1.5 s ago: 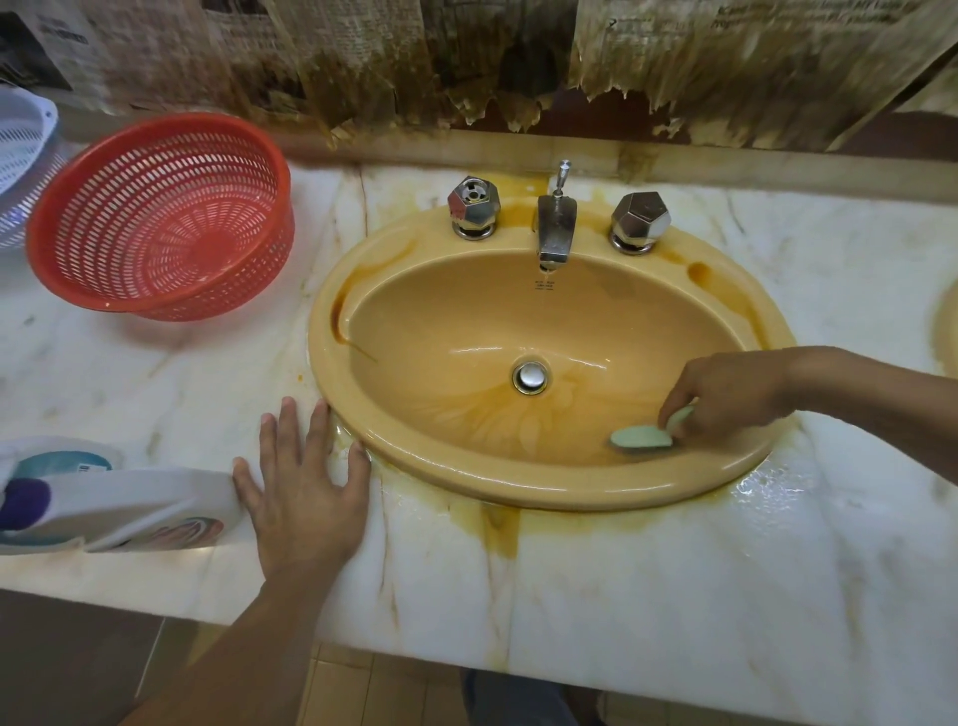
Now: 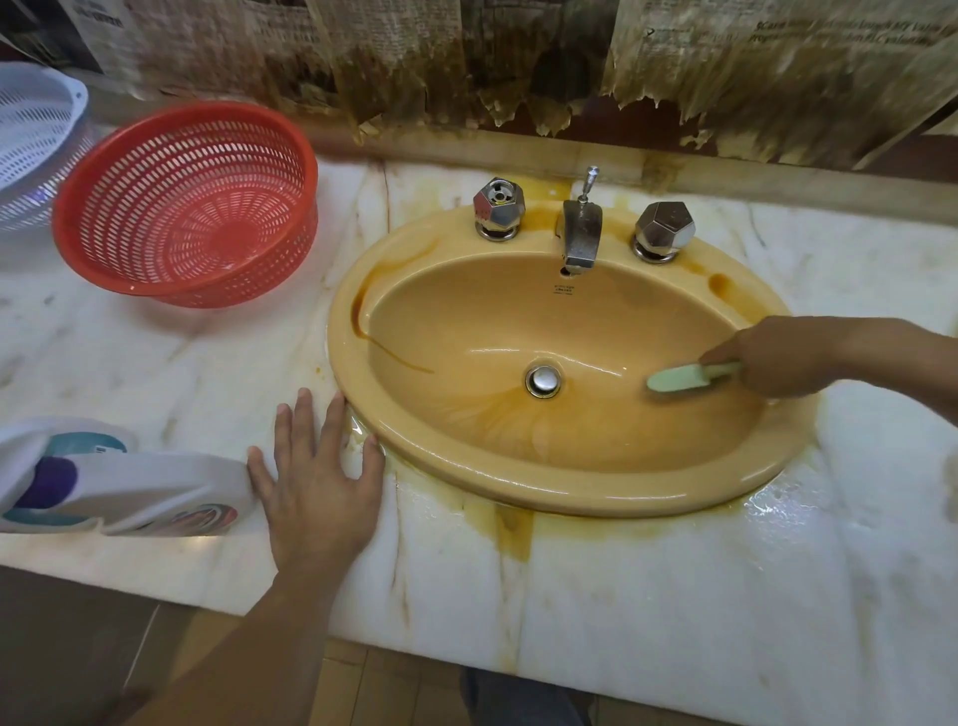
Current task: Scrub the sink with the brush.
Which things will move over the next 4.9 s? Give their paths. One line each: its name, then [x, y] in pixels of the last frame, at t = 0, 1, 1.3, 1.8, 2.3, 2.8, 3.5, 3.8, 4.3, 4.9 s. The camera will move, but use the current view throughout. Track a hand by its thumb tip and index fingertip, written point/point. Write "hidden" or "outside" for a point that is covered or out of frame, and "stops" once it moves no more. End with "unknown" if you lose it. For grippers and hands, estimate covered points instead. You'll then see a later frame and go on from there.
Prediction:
light green scrub brush: [690, 377] [620, 339] [643, 357] [696, 352] [726, 379] [731, 407] [605, 389] [588, 434] [697, 437] [576, 428]
right hand: [741, 373]/[699, 373] [668, 336]/[633, 326] [672, 362]/[659, 362] [730, 349]/[723, 361] [764, 363]/[770, 374] [779, 379]/[769, 401] [631, 400]/[615, 398] [632, 433]/[616, 444] [742, 428]/[732, 446] [609, 431]/[594, 437]

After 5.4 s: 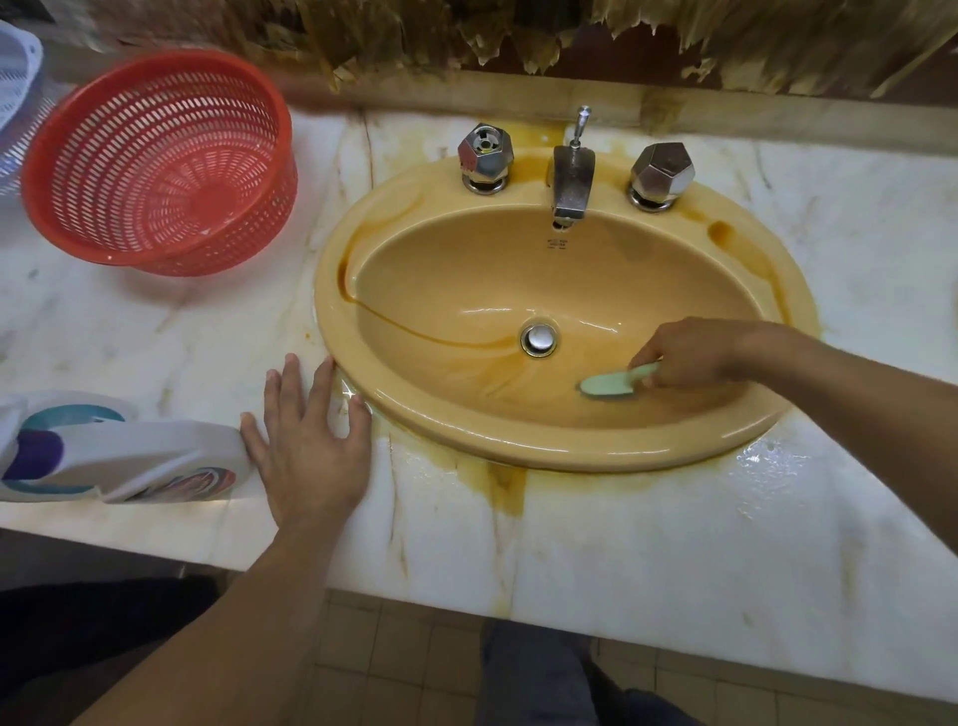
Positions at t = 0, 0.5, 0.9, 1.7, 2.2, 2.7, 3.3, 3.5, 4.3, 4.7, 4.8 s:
light green scrub brush: [617, 382] [541, 401] [635, 366] [602, 358] [573, 309] [514, 342] [696, 382] [656, 390] [621, 404] [477, 364] [486, 370]
left hand: [351, 401]/[324, 363] [349, 402]/[321, 362] [348, 407]/[321, 368] [353, 383]/[355, 357] [578, 310]/[584, 338] [486, 336]/[492, 354] [670, 377]/[678, 396] [639, 381]/[639, 395] [609, 396]/[596, 401] [471, 360]/[456, 359] [477, 363]/[467, 365]
right hand: [642, 377]/[623, 383] [581, 399]/[586, 416] [654, 365]/[667, 376] [637, 391]/[613, 359] [585, 378]/[585, 312] [877, 360]/[887, 329] [848, 401]/[876, 368] [849, 401]/[880, 368] stops

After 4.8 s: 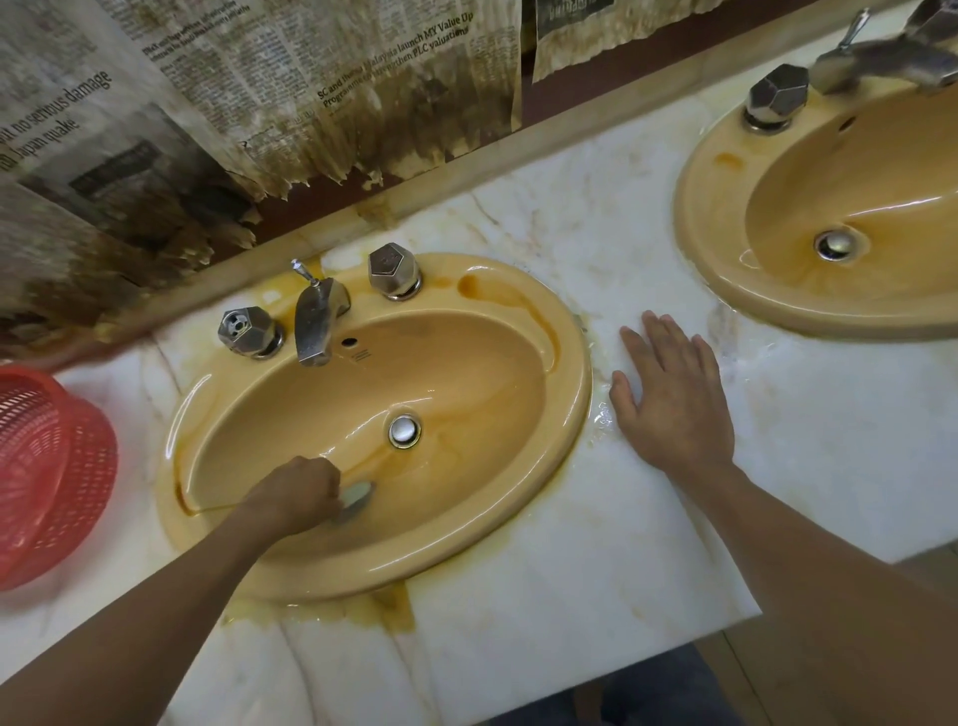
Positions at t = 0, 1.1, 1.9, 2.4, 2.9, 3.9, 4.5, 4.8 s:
light green scrub brush: [350, 498] [417, 472] [516, 396] [356, 518] [331, 469] [379, 501] [311, 442] [344, 464]
left hand: [338, 499]/[330, 505] [402, 476]/[399, 478] [498, 410]/[494, 422] [340, 512]/[329, 518] [321, 484]/[315, 493] [365, 507]/[351, 514] [297, 454]/[283, 463] [328, 474]/[323, 480]

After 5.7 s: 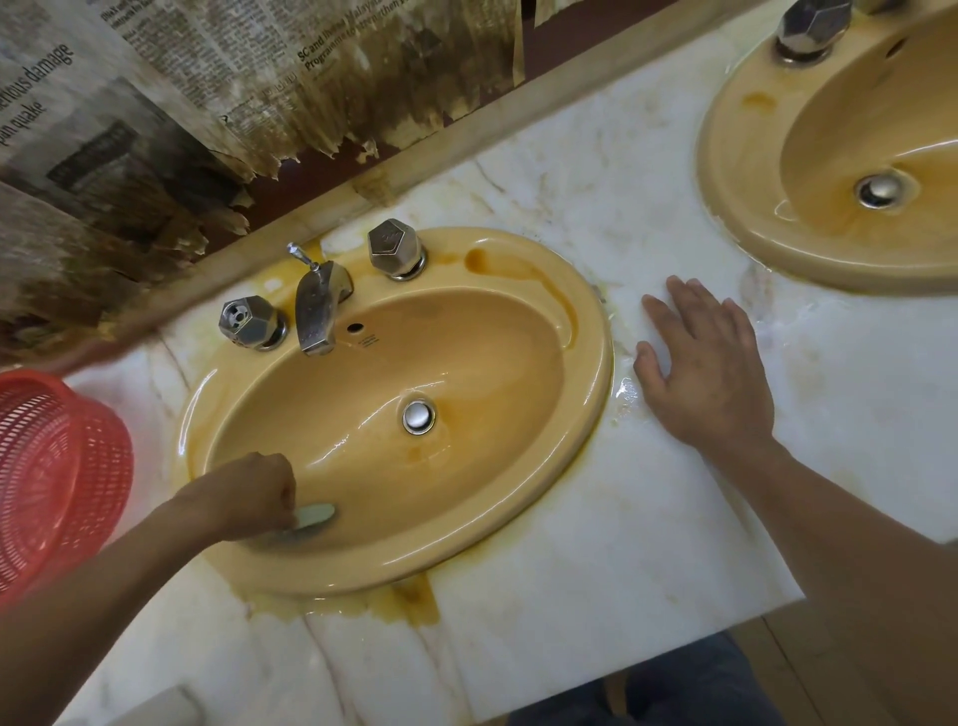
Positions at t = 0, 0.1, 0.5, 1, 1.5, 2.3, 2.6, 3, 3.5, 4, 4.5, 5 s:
light green scrub brush: [307, 518] [280, 485] [308, 444] [318, 410] [334, 359] [370, 457] [429, 458] [441, 430] [434, 416] [517, 398] [274, 505] [294, 453]
left hand: [294, 518]/[276, 514] [273, 486]/[250, 484] [261, 473]/[273, 450] [270, 424]/[284, 409] [304, 366]/[299, 365] [355, 458]/[348, 461] [417, 462]/[411, 461] [430, 432]/[426, 431] [428, 424]/[420, 424] [508, 408]/[502, 421] [262, 501]/[241, 504] [270, 447]/[260, 453]

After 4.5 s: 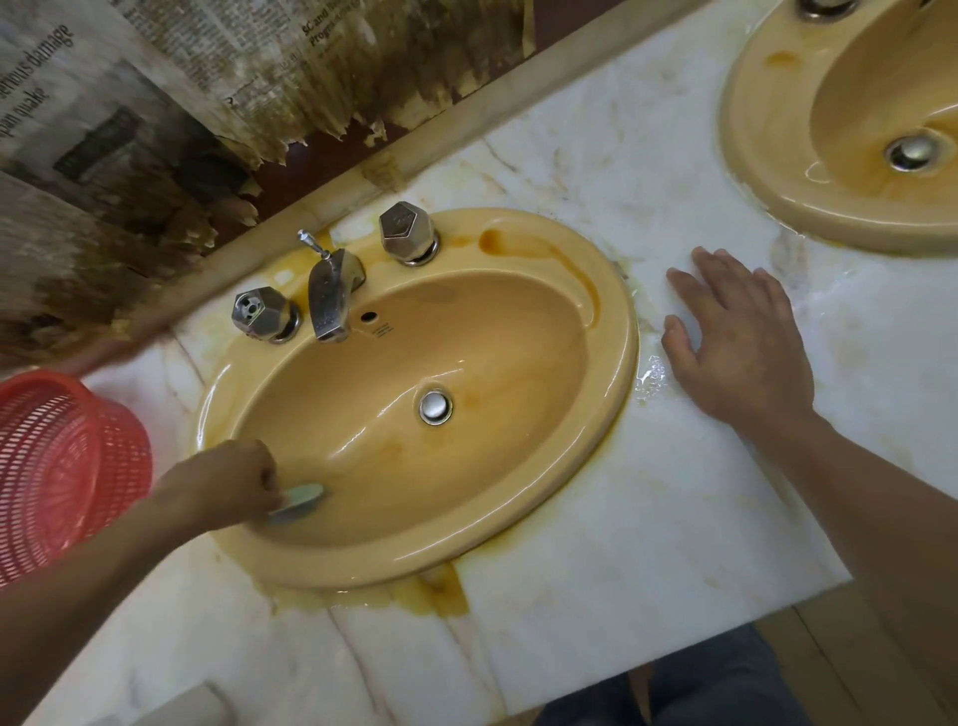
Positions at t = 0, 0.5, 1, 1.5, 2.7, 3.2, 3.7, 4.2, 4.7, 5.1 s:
light green scrub brush: [293, 498] [312, 446] [344, 353] [370, 362] [413, 392] [436, 416] [429, 424] [423, 431] [396, 441] [343, 407]
left hand: [281, 495]/[261, 499] [288, 440]/[278, 447] [318, 357]/[309, 364] [347, 357]/[337, 361] [405, 397]/[394, 395] [428, 419]/[414, 423] [417, 427]/[404, 430] [412, 433]/[400, 438] [386, 445]/[370, 451] [334, 434]/[327, 428]
right hand: [680, 314]/[688, 267] [680, 313]/[688, 267] [680, 314]/[689, 268] [681, 313]/[689, 268] [682, 312]/[688, 269] [682, 312]/[688, 268] [682, 311]/[688, 268] [682, 313]/[687, 270] [682, 314]/[687, 271] [636, 308]/[613, 295]

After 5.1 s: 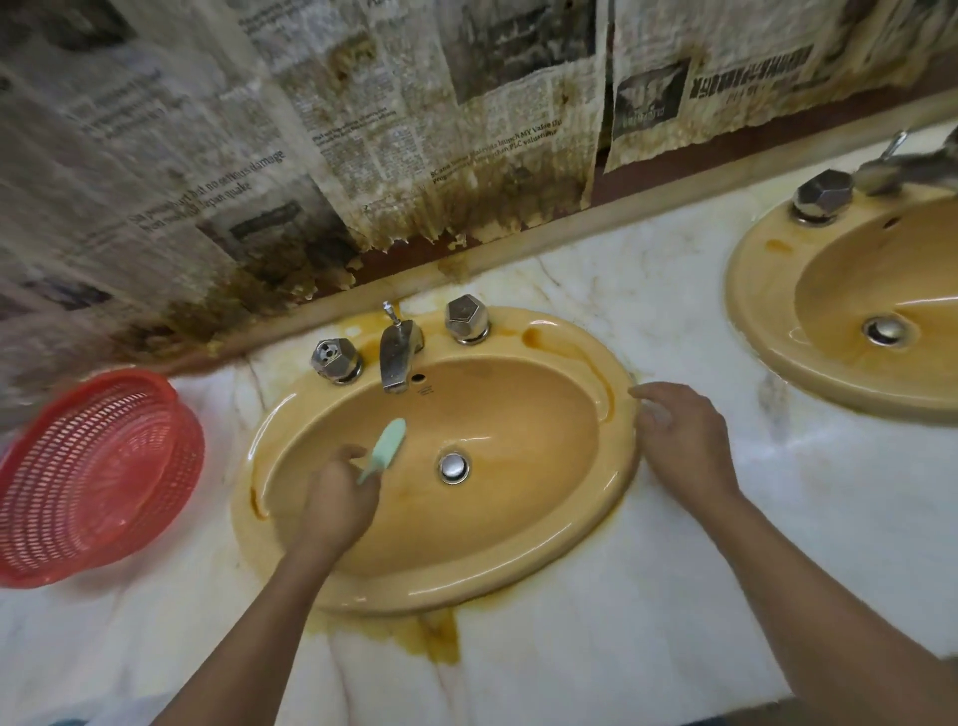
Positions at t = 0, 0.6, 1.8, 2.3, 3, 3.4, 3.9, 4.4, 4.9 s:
light green scrub brush: [383, 449] [450, 424] [365, 340] [379, 336] [370, 330] [368, 340] [379, 363] [427, 334] [426, 337]
left hand: [371, 470]/[365, 465] [460, 463]/[409, 422] [279, 557]/[259, 521] [277, 556]/[254, 517] [270, 552]/[249, 511] [267, 548]/[249, 510] stops
right hand: [643, 412]/[626, 398] [449, 440]/[451, 460] [381, 334]/[388, 349] [393, 325]/[396, 331] [380, 323]/[378, 326] [379, 327]/[379, 332] [395, 352]/[387, 349] [430, 352]/[439, 328] [427, 354]/[433, 339]

